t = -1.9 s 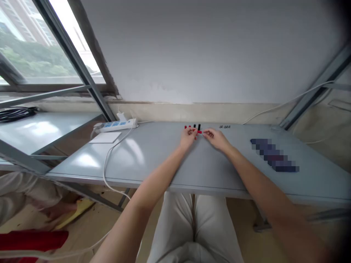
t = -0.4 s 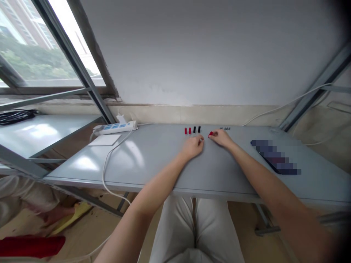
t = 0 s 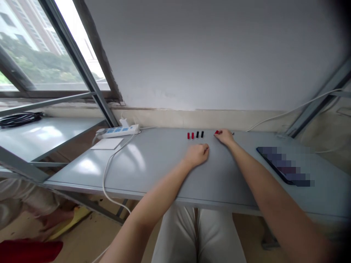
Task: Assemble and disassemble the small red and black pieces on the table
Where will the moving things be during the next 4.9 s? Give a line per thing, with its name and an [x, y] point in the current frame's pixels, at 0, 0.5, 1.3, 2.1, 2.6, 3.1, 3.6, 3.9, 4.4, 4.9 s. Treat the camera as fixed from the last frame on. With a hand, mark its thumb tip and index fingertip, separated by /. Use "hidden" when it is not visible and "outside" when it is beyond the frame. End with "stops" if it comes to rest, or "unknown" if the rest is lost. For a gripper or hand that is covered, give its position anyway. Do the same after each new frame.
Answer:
small black piece: [202, 134] [202, 134] [202, 134] [202, 134] [202, 134] [202, 134] [204, 138] [208, 145] [208, 142] [206, 142]
left hand: [208, 150]/[208, 152] [210, 153]/[210, 156] [211, 153]/[210, 156] [204, 148]/[204, 150] [204, 148]/[204, 150] [199, 145]/[199, 148] [203, 144]/[200, 136] [205, 144]/[206, 144] [204, 139]/[205, 140] [203, 139]/[203, 140]
right hand: [216, 135]/[216, 136] [214, 135]/[215, 136] [214, 137]/[215, 137] [218, 141]/[216, 142] [217, 140]/[216, 139] [201, 141]/[203, 139] [204, 143]/[204, 143] [210, 148]/[209, 148] [212, 145]/[211, 144] [211, 146]/[207, 143]

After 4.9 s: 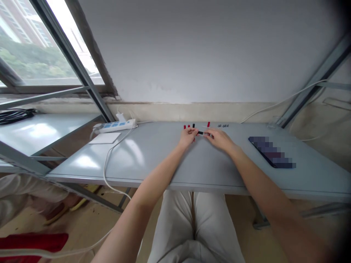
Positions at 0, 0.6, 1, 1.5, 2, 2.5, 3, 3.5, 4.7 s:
small black piece: [201, 133] [203, 137] [203, 141] [203, 143] [211, 131] [211, 126] [208, 127] stops
left hand: [198, 130]/[198, 131] [202, 134]/[201, 135] [203, 137]/[204, 137] [205, 138]/[205, 139] [204, 138]/[204, 140] [205, 142]/[204, 144] stops
right hand: [205, 136]/[202, 134] [206, 136]/[204, 137] [204, 141]/[202, 141] [202, 144]/[203, 144] [209, 135]/[211, 136] [210, 130]/[212, 131] [208, 130]/[209, 131] [207, 129]/[208, 131] [210, 130]/[210, 132]

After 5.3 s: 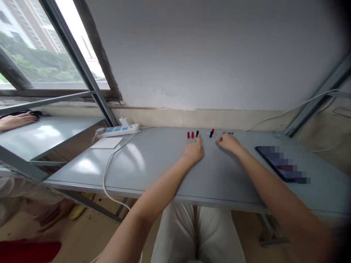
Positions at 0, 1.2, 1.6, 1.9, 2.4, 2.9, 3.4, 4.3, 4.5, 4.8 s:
small black piece: [197, 134] hidden [206, 142] [205, 143] [205, 143] [205, 143] [207, 144] [207, 145] [207, 145] [208, 139]
left hand: [201, 148]/[199, 134] [202, 140]/[203, 136] [201, 142]/[205, 139] [200, 144]/[203, 141] [200, 145]/[202, 140] [200, 146]/[202, 140] [205, 145]/[204, 142] [207, 145]/[206, 143] [207, 145]/[206, 143] [209, 142]/[209, 140]
right hand: [217, 142]/[218, 144] [215, 143]/[216, 147] [211, 142]/[213, 148] [209, 144]/[210, 148] [209, 145]/[209, 146] [209, 145]/[209, 147] [211, 146]/[210, 144] [218, 143]/[218, 142] [217, 141]/[217, 141] [215, 140]/[215, 140]

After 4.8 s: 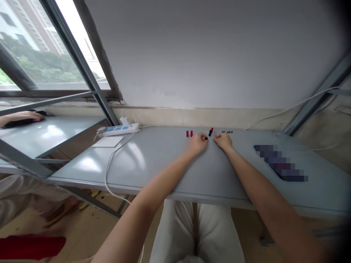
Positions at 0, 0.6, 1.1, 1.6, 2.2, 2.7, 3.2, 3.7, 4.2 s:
small red piece: [191, 134] [191, 134] [191, 134] [191, 134] [191, 134] [191, 134] [194, 134] [197, 134] [200, 134]
left hand: [208, 141]/[207, 139] [209, 139]/[209, 139] [211, 137]/[210, 138] [211, 137]/[210, 137] [211, 137]/[208, 137] [206, 136]/[204, 128] [195, 141]/[189, 126] [194, 138]/[192, 128] [196, 134]/[199, 132]
right hand: [214, 139]/[214, 139] [214, 139]/[215, 140] [214, 139]/[215, 139] [214, 139]/[215, 139] [214, 138]/[215, 138] [214, 138]/[214, 139] [214, 139]/[216, 139] [212, 139]/[214, 143] [206, 134]/[205, 138]

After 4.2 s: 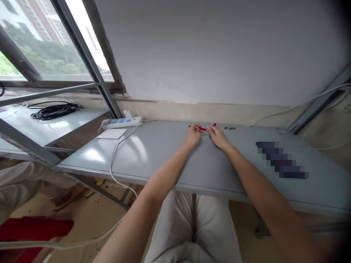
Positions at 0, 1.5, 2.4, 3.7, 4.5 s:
small red piece: [203, 129] [202, 131] [211, 136] [212, 132] [212, 132]
left hand: [198, 129]/[202, 127] [203, 131]/[201, 128] [209, 137]/[211, 135] [214, 136]/[210, 135] [214, 136]/[208, 133]
right hand: [208, 129]/[207, 133] [212, 135]/[211, 134] [217, 137]/[218, 138] stops

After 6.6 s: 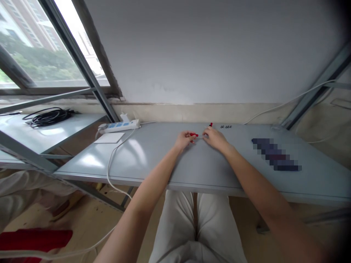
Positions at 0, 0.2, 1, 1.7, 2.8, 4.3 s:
small red piece: [195, 135] [195, 136] [209, 136] hidden [201, 134] [199, 135]
left hand: [196, 136]/[196, 135] [197, 137]/[197, 135] [210, 139]/[209, 140] [210, 139]/[211, 138] [198, 135]/[197, 135] [195, 134]/[195, 134]
right hand: [204, 137]/[203, 136] [215, 138]/[214, 137] [213, 140]/[215, 140] [213, 139]/[215, 140] [210, 137]/[207, 135] [208, 137]/[205, 136]

